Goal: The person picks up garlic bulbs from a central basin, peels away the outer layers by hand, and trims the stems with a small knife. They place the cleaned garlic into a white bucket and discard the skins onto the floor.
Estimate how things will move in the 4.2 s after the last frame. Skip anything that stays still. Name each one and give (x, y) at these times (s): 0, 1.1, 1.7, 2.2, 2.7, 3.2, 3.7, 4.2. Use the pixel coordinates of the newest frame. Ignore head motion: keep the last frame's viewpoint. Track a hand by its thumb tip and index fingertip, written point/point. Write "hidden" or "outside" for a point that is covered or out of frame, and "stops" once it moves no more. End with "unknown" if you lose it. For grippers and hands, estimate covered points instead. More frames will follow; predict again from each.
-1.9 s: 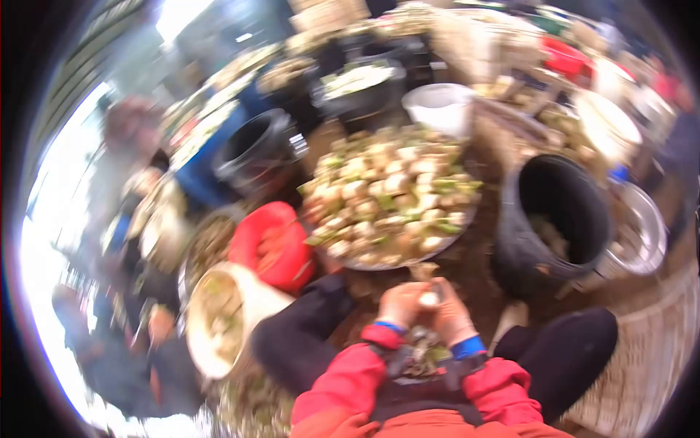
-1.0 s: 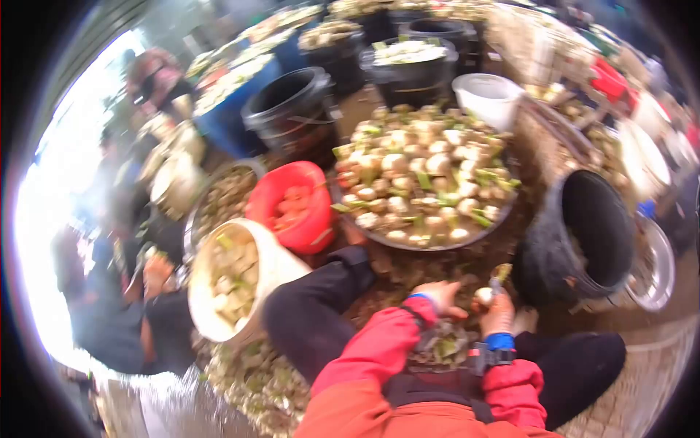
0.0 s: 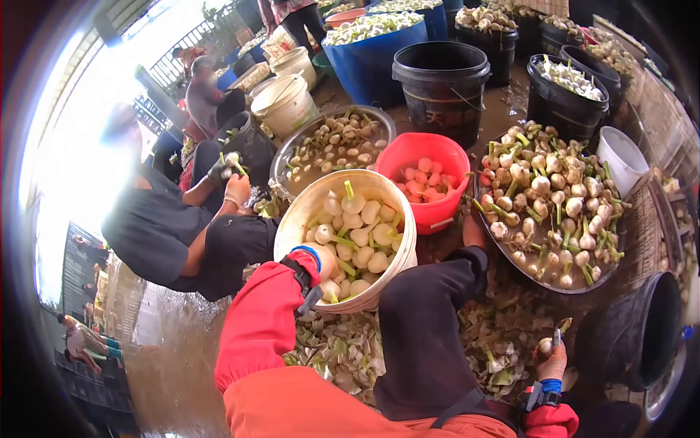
garlic bulb with green stem: (546, 346) (566, 350) (547, 351) (555, 345) (552, 346) (548, 337) (560, 368) (547, 340)
small metal knife: (557, 336) (577, 351) (567, 347) (560, 344) (560, 346) (564, 350) (551, 343) (563, 350)
left hand: (330, 276)/(326, 270) (558, 368)/(577, 333) (543, 363)/(557, 335) (557, 343)/(561, 341) (556, 327)/(560, 339) (551, 348)/(547, 324) (557, 385)/(565, 349) (546, 340)/(546, 325)
right hand: (560, 334)/(554, 337) (583, 348)/(583, 332) (553, 346)/(564, 331) (559, 344)/(557, 336) (562, 342)/(563, 333) (565, 347)/(567, 337) (557, 342)/(564, 335) (563, 347)/(565, 331)

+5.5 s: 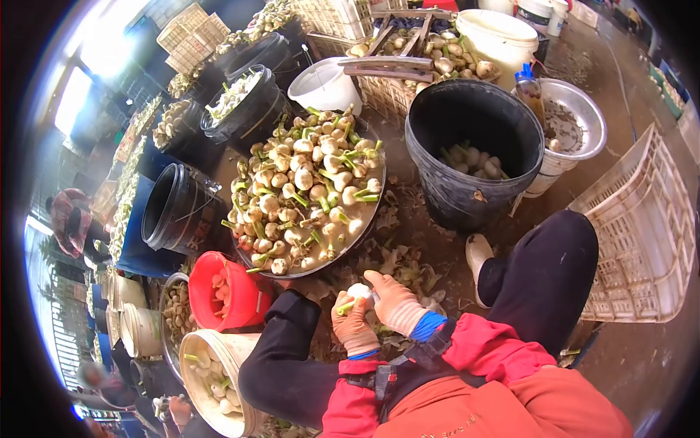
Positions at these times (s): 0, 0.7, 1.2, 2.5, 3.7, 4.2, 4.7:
garlic bulb with green stem: (359, 293) (372, 296) (317, 313) hidden hidden hidden hidden
garlic bulb with green stem: hidden hidden hidden (371, 267) (358, 293) (373, 294) (371, 295)
small metal knife: (375, 295) (385, 289) (379, 308) (372, 282) (385, 280) (387, 284) (387, 286)
left hand: (361, 301)/(348, 298) (372, 307)/(363, 299) (293, 309)/(305, 301) (350, 271)/(348, 260) (346, 298)/(355, 280) (367, 300)/(359, 277) (365, 297)/(362, 278)
right hand: (377, 296)/(371, 273) (387, 291)/(378, 271) (390, 308)/(377, 299) (373, 277)/(365, 252) (378, 278)/(372, 265) (379, 284)/(376, 273) (378, 284)/(373, 273)

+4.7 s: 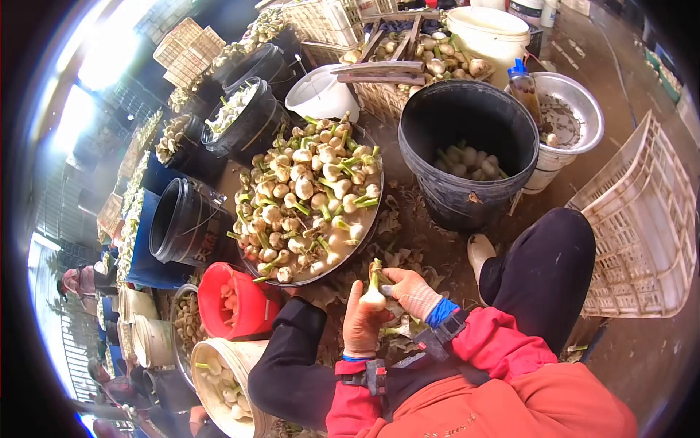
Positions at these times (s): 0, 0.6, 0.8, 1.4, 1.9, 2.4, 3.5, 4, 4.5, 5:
garlic bulb with green stem: (372, 300) (357, 303) (367, 303) (365, 305) (375, 305) (373, 304) (369, 311) (377, 315) (359, 314) (378, 319)
small metal knife: (387, 290) (387, 289) (384, 284) (382, 289) (381, 295) (379, 292) (385, 288) (385, 290) (400, 284) (371, 302)
left hand: (364, 303)/(362, 283) (336, 304)/(358, 285) (348, 303)/(362, 287) (349, 307)/(363, 293) (358, 302)/(366, 288) (357, 305)/(354, 291) (353, 310)/(368, 295) (377, 310)/(381, 301) (365, 308)/(362, 308) (375, 311)/(363, 292)
right hand: (378, 289)/(373, 278) (382, 290)/(375, 273) (380, 284)/(381, 262) (381, 287)/(376, 272) (375, 295)/(370, 282) (374, 291)/(371, 287) (378, 288)/(367, 271) (377, 289)/(369, 271) (398, 284)/(390, 275) (368, 303)/(360, 283)

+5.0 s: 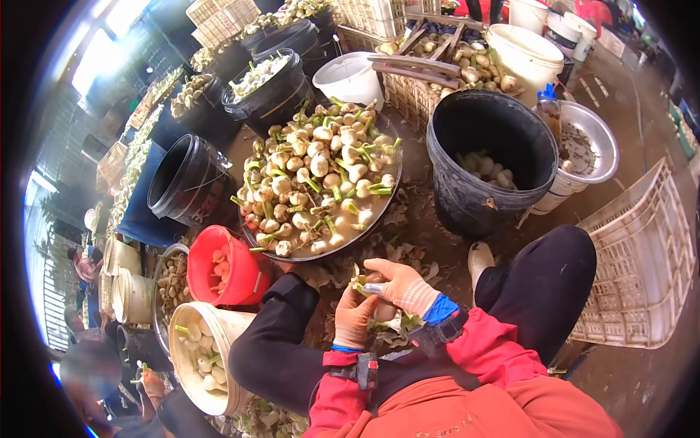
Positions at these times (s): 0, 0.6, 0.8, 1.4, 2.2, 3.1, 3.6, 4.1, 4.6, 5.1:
garlic bulb with green stem: (378, 307) (361, 287) (364, 291) (361, 290) (371, 291) (268, 260) hidden hidden hidden hidden
garlic bulb with green stem: (337, 239) (337, 239) (337, 239) (337, 239) (337, 239) (337, 239) (337, 239) (359, 268) (376, 290) (369, 285)
small metal knife: (374, 288) (382, 278) (384, 275) (388, 279) (392, 284) (390, 289) (388, 284) (383, 264) (386, 281) (379, 278)
left hand: (377, 298)/(367, 277) (344, 299)/(334, 288) (348, 299)/(337, 282) (369, 295)/(361, 286) (352, 294)/(352, 283) (249, 267)/(255, 261) (349, 235)/(342, 231) (372, 272)/(357, 252) (383, 295)/(366, 273) (371, 286)/(361, 272)
right hand: (372, 288)/(366, 267) (426, 246)/(425, 240) (379, 284)/(374, 263) (374, 296)/(367, 276) (397, 282)/(397, 263) (392, 289)/(386, 274) (386, 284)/(379, 273) (378, 261)/(377, 245) (381, 279)/(379, 265) (372, 278)/(371, 265)

